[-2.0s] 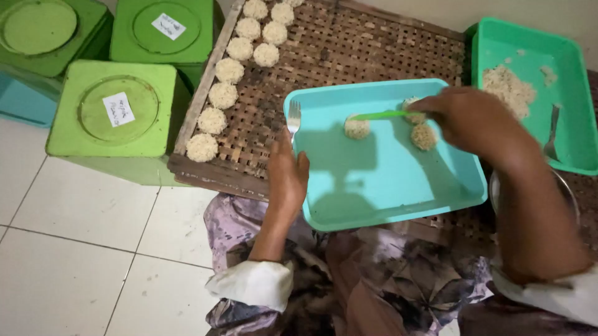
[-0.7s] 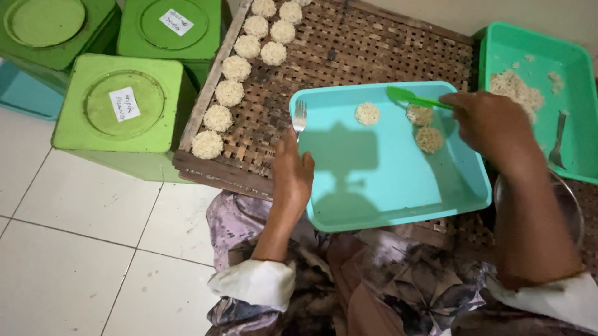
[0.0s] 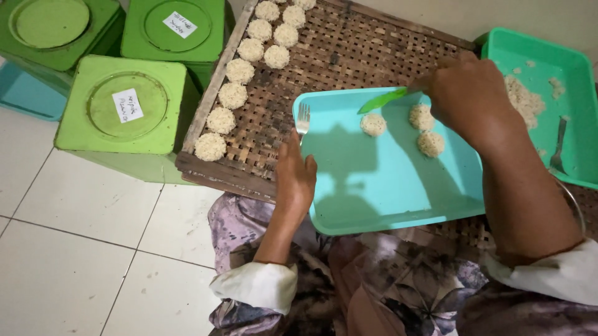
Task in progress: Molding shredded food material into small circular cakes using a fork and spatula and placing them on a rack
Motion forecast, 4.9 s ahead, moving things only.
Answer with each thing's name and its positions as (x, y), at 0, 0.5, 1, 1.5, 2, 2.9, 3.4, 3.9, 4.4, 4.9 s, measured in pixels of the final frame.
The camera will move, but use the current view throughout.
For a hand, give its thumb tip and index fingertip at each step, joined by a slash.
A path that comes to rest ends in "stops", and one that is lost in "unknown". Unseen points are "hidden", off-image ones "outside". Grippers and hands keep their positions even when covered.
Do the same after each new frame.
green plastic spatula: (391, 96) (404, 116) (409, 117) (413, 127) (391, 124) (437, 126) (416, 108) (435, 143) (377, 134) (364, 113)
metal fork: (302, 126) (301, 127) (302, 130) (299, 128) (300, 128) (300, 126) (301, 128) (303, 128) (304, 129) (280, 130)
round shredded cake: (374, 124) (373, 126) (374, 128) (368, 128) (374, 117) (377, 125) (377, 125) (377, 125) (351, 120) (334, 100)
left hand: (311, 161)/(295, 128) (310, 161)/(299, 130) (311, 164)/(296, 131) (309, 162)/(292, 131) (308, 162)/(294, 127) (308, 160)/(292, 130) (310, 161)/(291, 129) (312, 154)/(294, 129) (312, 156)/(297, 130) (286, 151)/(280, 130)
right hand: (440, 97)/(417, 82) (452, 114)/(426, 110) (459, 113)/(435, 112) (464, 130)/(440, 120) (432, 138)/(418, 120) (487, 133)/(471, 123) (465, 115)/(452, 106) (479, 140)/(465, 139) (413, 135)/(399, 132) (403, 113)/(387, 106)

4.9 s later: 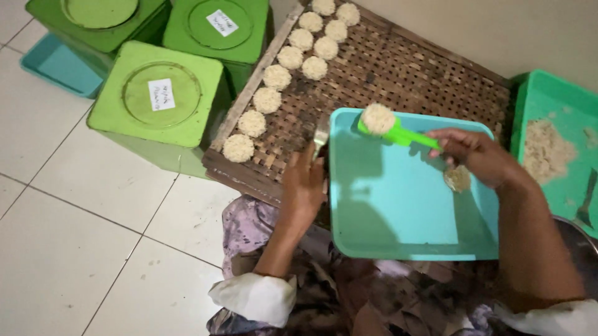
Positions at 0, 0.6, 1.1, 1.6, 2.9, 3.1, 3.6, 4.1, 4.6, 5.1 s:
green plastic spatula: (404, 136) (329, 79) (336, 77) (346, 77) (504, 132) (519, 192) (483, 236) (459, 229) (502, 216) (468, 211)
metal fork: (320, 140) (300, 97) (304, 90) (288, 118) (316, 128) (321, 136) (306, 165) (337, 136) (323, 216) (348, 187)
light blue plastic tray: (416, 187) (401, 177) (401, 177) (401, 177) (412, 177) (410, 180) (403, 194) (414, 200) (409, 242) (417, 224)
round shredded cake: (377, 119) (300, 80) (297, 82) (303, 85) stops
left hand: (322, 162)/(319, 140) (290, 107)/(303, 120) (297, 126)/(297, 97) (283, 131)/(284, 118) (328, 153)/(312, 131) (331, 161)/(317, 139) (304, 193)/(294, 180) (321, 152)/(326, 153) (315, 245)/(312, 227) (349, 216)/(344, 196)
right hand: (444, 144)/(429, 133) (363, 72)/(349, 77) (369, 69)/(357, 73) (378, 67)/(366, 71) (562, 164)/(560, 138) (576, 224)/(570, 205) (512, 281)/(499, 261) (485, 271)/(480, 248) (513, 263)/(511, 234) (479, 263)/(482, 228)

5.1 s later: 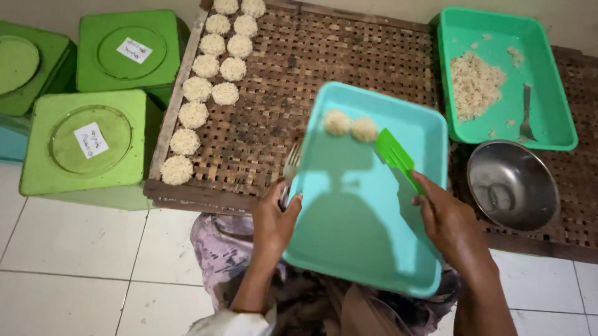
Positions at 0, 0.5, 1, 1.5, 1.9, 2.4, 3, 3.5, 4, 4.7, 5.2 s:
green plastic spatula: (400, 161) (350, 140) (354, 124) (411, 124) (410, 114) (373, 107) (390, 133) (392, 122) (337, 137) (335, 108) (338, 106)
metal fork: (290, 173) (300, 183) (304, 181) (300, 179) (301, 172) stops
light blue plastic tray: (368, 187) (371, 172) (376, 172) (377, 173) (379, 176) stops
round shredded cake: (336, 123) (336, 123) (336, 123) (336, 123) (336, 123) (336, 123) (336, 123) (336, 123) (319, 119) (321, 125) (324, 125)
round shredded cake: (364, 130) (341, 117) (351, 113) (363, 113) (363, 113) (364, 115) (366, 115) (363, 115) stops
left hand: (297, 199)/(290, 182) (322, 207)/(301, 191) (324, 210)/(304, 191) (315, 206)/(300, 187) (312, 199)/(301, 176) (313, 199)/(299, 175) (312, 198)/(303, 178) (313, 199)/(305, 177) stops
right hand: (422, 204)/(416, 171) (378, 178)/(362, 152) (382, 162)/(366, 139) (436, 164)/(430, 127) (436, 148)/(427, 122) (409, 116)/(400, 107) (440, 154)/(415, 132) (436, 154)/(423, 131) (365, 157)/(352, 141) (372, 99)/(357, 101) (371, 98)/(363, 100)

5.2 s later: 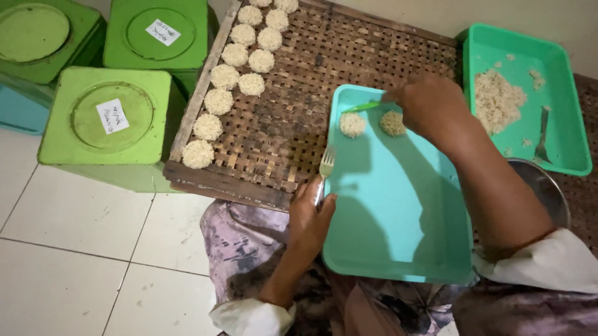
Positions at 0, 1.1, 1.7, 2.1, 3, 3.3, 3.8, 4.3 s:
green plastic spatula: (366, 106) (404, 119) (371, 131) (394, 121) (370, 152) (387, 128) (407, 146) (381, 139)
round shredded cake: (352, 124) (349, 121) (350, 117) (350, 123) (359, 146) (368, 148) (368, 148) (357, 161)
right hand: (401, 102)/(392, 103) (429, 134)/(415, 117) (403, 143)/(389, 135) (429, 141)/(413, 126) (419, 150)/(391, 143) (435, 136)/(415, 122) (448, 171)/(434, 150) (434, 143)/(408, 133)

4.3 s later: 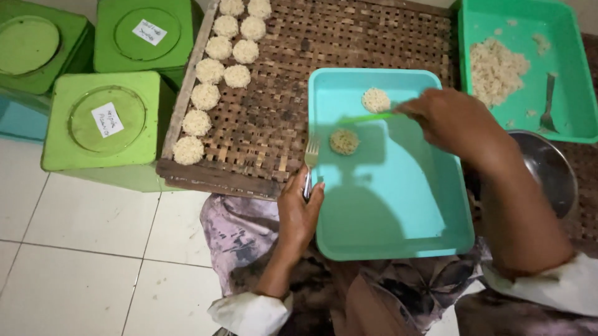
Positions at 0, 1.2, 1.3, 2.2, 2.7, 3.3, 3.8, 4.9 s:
green plastic spatula: (369, 118) (399, 137) (389, 170) (398, 217) (386, 206) (381, 215) (399, 206) (390, 212)
round shredded cake: (344, 142) (355, 229) (355, 229) (359, 232) (343, 227) (350, 227) (346, 230) (339, 234)
left hand: (321, 188)/(311, 165) (315, 189)/(300, 173) (316, 188)/(302, 174) (314, 189)/(298, 174) (316, 191)/(300, 177) stops
right hand: (423, 117)/(397, 109) (443, 155)/(426, 138) (461, 192)/(417, 160) (462, 222)/(428, 209) (446, 209)/(420, 195) (446, 229)/(417, 209) (461, 219)/(435, 203) (430, 195)/(418, 195)

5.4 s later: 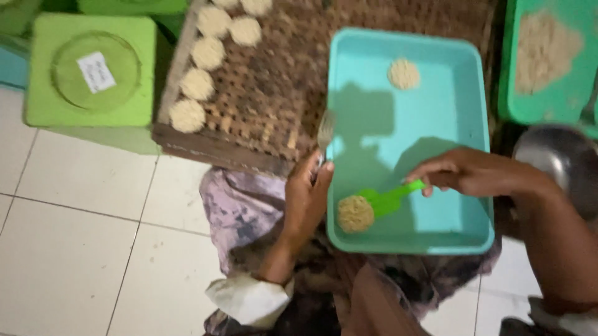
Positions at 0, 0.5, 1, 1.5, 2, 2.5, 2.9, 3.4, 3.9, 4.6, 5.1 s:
green plastic spatula: (391, 197) (317, 37) (274, 40) (273, 47) (270, 35) (274, 10) (266, 14) outside (476, 98) (465, 58) (423, 58)
metal fork: (323, 140) (253, 110) (239, 115) (242, 113) (240, 65) (236, 80) (225, 83) (239, 84) (323, 109) (330, 111) (328, 116)
light blue plastic tray: (409, 142) (391, 138) (391, 138) (391, 138) (391, 138) (391, 138) (391, 138) (391, 138) (406, 142) (408, 145) (408, 148)
round shredded cake: (355, 214) (280, 42) (249, 55) (247, 62) (238, 54) stops
left hand: (330, 167)/(323, 153) (262, 146)/(257, 129) (242, 148)/(239, 132) (246, 148)/(245, 133) (247, 98)/(226, 59) (239, 119)/(233, 84) (225, 114)/(218, 88) (243, 118)/(240, 92) (333, 138)/(320, 104) (331, 145)/(321, 110) (333, 143)/(327, 111)
right hand: (431, 179)/(408, 181) (357, 20)/(343, 24) (312, 20)/(291, 24) (310, 27)/(296, 35) (306, 16)/(297, 26) outside (308, 7)/outside outside (525, 105)/(516, 98) (512, 73)/(501, 59) (481, 58)/(460, 53)

